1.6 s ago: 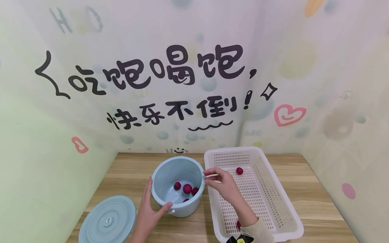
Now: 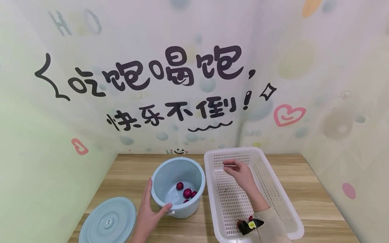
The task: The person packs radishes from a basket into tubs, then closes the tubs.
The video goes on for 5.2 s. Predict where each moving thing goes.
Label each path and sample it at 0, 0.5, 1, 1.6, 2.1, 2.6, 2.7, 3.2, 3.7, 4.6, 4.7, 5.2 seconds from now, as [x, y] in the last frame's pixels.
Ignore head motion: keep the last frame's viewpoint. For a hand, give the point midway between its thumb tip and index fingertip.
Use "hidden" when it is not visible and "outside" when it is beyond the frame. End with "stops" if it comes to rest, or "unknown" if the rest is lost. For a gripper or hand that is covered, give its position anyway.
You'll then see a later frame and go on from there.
red radish: [239, 172] [239, 172] [239, 172] [239, 171] [240, 171] [240, 171] [241, 170] [240, 167] [240, 165] [232, 161] [231, 161] [222, 162]
right hand: [223, 165] [231, 159] [237, 159] [239, 169] [239, 170] [239, 170] [239, 170] [239, 166] [239, 164] [231, 160] [230, 161] [222, 161]

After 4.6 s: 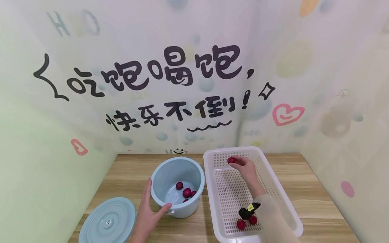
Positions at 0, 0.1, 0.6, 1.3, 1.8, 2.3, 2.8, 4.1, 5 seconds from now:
red radish: [231, 161] [230, 161] [222, 162] [209, 166] [202, 169] hidden hidden hidden hidden
right hand: [230, 160] [229, 160] [221, 161] [208, 165] [202, 168] [200, 169] [207, 170] [230, 189] [233, 227]

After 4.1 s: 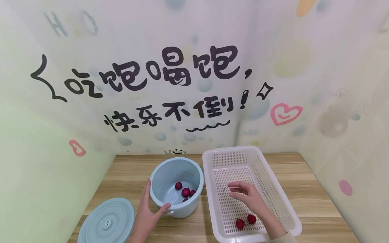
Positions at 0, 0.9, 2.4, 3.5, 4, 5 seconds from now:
red radish: [240, 224] [237, 230] [229, 216] [208, 191] [196, 186] [166, 198]
right hand: [228, 189] [232, 227] [228, 215] [207, 189] [196, 184] [208, 182]

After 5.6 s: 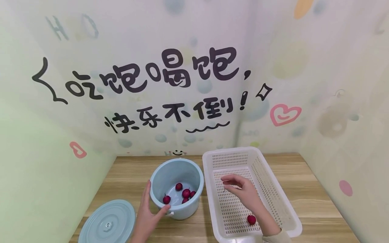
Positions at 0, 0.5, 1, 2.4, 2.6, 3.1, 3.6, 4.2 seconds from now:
red radish: [251, 219] [251, 219] [251, 219] [238, 199] [231, 193] [212, 183] [200, 181] [184, 184]
right hand: [222, 182] [233, 187] [242, 195] [236, 199] [230, 191] [211, 181] [199, 179] [187, 179]

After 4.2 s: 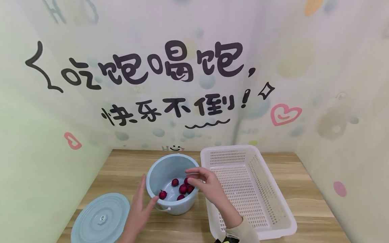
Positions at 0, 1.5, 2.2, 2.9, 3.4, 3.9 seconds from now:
round light blue lid: [101, 218] [101, 219] [104, 218] [98, 214] [100, 198] [146, 172]
left hand: [152, 184] [80, 208] [75, 218] [66, 222] [65, 205] [111, 182]
right hand: [186, 175] [129, 219] [123, 222] [122, 221] [131, 203] [172, 178]

